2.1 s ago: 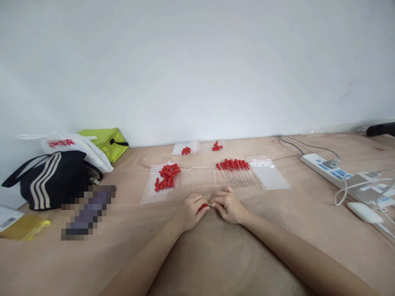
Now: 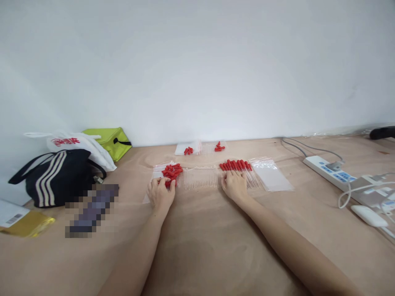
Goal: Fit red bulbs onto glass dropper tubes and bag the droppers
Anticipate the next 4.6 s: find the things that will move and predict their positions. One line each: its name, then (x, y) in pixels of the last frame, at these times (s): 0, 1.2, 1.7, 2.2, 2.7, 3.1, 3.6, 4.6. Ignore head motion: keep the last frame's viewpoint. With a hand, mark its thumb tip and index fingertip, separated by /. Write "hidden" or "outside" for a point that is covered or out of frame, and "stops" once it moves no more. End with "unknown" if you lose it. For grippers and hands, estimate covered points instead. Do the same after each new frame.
red rubber bulb: (168, 183) (203, 197) (203, 196) (205, 199) (204, 201) (204, 203) (205, 200) hidden
left hand: (173, 181)/(169, 181) (205, 199)/(207, 197) (206, 196)/(209, 197) (208, 200)/(210, 202) (208, 203)/(209, 204) (209, 204)/(210, 206) (209, 202)/(210, 203) (176, 182)/(173, 183)
right hand: (224, 177)/(226, 179) (222, 195)/(224, 198) (222, 196)/(222, 198) (221, 197)/(222, 201) (220, 198)/(222, 203) (218, 199)/(218, 206) (216, 202)/(217, 204) (215, 176)/(220, 178)

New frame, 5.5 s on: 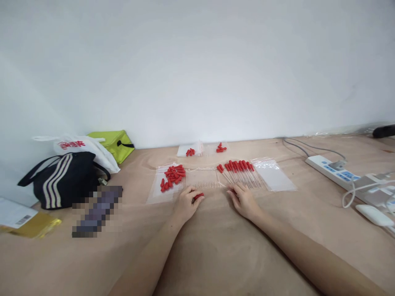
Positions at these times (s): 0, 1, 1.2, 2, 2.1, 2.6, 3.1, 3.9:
red rubber bulb: (199, 196) (205, 193) (205, 194) (207, 201) (206, 200) (207, 203) hidden hidden
glass dropper tube: (226, 188) (217, 193) (217, 194) (218, 200) (218, 199) (218, 201) hidden hidden
left hand: (202, 197)/(203, 195) (206, 195)/(208, 196) (207, 196)/(210, 194) (210, 201)/(212, 203) (210, 202)/(212, 202) (211, 204)/(213, 205) (184, 183)/(182, 178) (176, 181)/(175, 180)
right hand: (229, 192)/(226, 191) (223, 197)/(216, 197) (222, 198)/(217, 197) (220, 200)/(217, 202) (220, 199)/(218, 203) (218, 202)/(216, 205) (228, 171)/(229, 172) (219, 176)/(222, 178)

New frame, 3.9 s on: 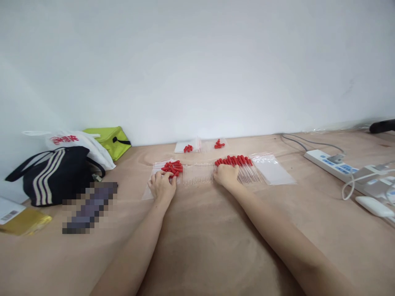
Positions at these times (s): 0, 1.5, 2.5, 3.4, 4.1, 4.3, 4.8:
red rubber bulb: (170, 178) (206, 194) (206, 201) (224, 162) hidden hidden hidden
glass dropper tube: hidden (220, 195) (218, 200) (230, 170) hidden hidden hidden
left hand: (174, 177)/(172, 176) (209, 195)/(210, 197) (212, 203)/(211, 203) (204, 194)/(204, 192) (176, 178)/(172, 177) (169, 177)/(163, 178) (169, 175)/(167, 176)
right hand: (217, 172)/(220, 174) (223, 195)/(218, 198) (221, 199)/(221, 205) (228, 165)/(230, 165) (214, 171)/(217, 175) (213, 172)/(218, 175) (222, 173)/(222, 175)

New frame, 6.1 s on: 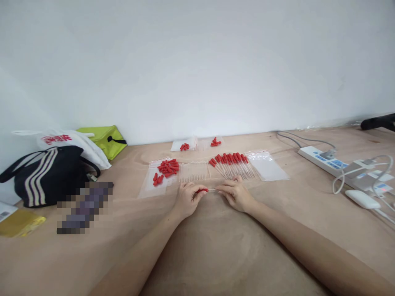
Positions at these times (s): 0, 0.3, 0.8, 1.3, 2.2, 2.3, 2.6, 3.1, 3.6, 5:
red rubber bulb: hidden hidden hidden hidden hidden hidden (160, 179) (156, 180) (201, 189) (203, 192)
left hand: (205, 191)/(207, 192) (207, 193)/(208, 196) (209, 199)/(208, 199) (205, 195)/(207, 192) (196, 187)/(196, 187) (191, 183)/(189, 182) (165, 175)/(159, 174) (161, 178)/(158, 180) (199, 189)/(199, 191) (206, 194)/(209, 194)
right hand: (221, 191)/(214, 190) (220, 191)/(215, 193) (218, 194)/(216, 199) (215, 195)/(214, 197) (216, 165)/(224, 170) (214, 165)/(220, 168) (211, 169)/(214, 172) (212, 170)/(214, 170) (230, 192)/(232, 193) (219, 193)/(220, 195)

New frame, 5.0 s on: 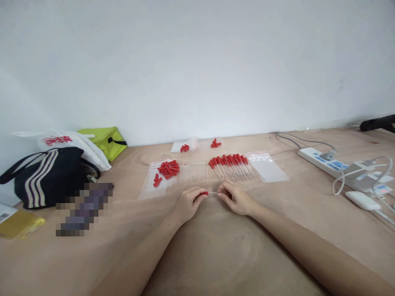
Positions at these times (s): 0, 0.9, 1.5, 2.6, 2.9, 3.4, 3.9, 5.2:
glass dropper tube: hidden hidden hidden hidden hidden (217, 177) (220, 179) (224, 187)
clear zip bag: (155, 182) (155, 182) (155, 182) (155, 182) (155, 182) (162, 178) (170, 183) (172, 188)
pile of red bulbs: (169, 169) (169, 169) (169, 169) (169, 169) (169, 169) (174, 168) (180, 171) (179, 174)
left hand: (206, 195)/(209, 196) (207, 198)/(208, 200) (207, 197)/(209, 197) (203, 197)/(207, 189) (180, 175)/(179, 169) (175, 165)/(177, 163) (180, 165)/(178, 164) (201, 198)/(203, 200)
right hand: (219, 195)/(220, 196) (218, 195)/(217, 199) (214, 197)/(214, 198) (216, 168)/(217, 169) (208, 173)/(209, 173) (218, 180)/(217, 181) (218, 180)/(222, 182) (227, 190)/(223, 192)

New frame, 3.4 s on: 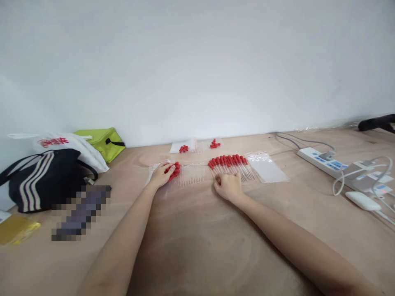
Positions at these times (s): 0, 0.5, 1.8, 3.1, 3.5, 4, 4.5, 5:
red rubber bulb: hidden hidden (194, 202) (204, 204) (202, 207) (201, 198) (228, 159) hidden
glass dropper tube: (217, 178) (219, 180) (224, 188) (216, 200) (214, 204) (212, 198) (234, 169) hidden
clear zip bag: (160, 180) (169, 185) (170, 191) stops
left hand: (174, 166)/(176, 164) (179, 166)/(177, 165) (200, 200)/(202, 201) (207, 204)/(208, 207) (208, 208)/(208, 211) (203, 199)/(207, 195) (201, 199)/(203, 195) (183, 185)/(182, 184)
right hand: (217, 181)/(217, 182) (218, 181)/(222, 183) (227, 191)/(223, 193) (219, 199)/(217, 203) (215, 202)/(216, 208) (216, 199)/(215, 201) (232, 166)/(231, 166) (215, 171)/(217, 175)

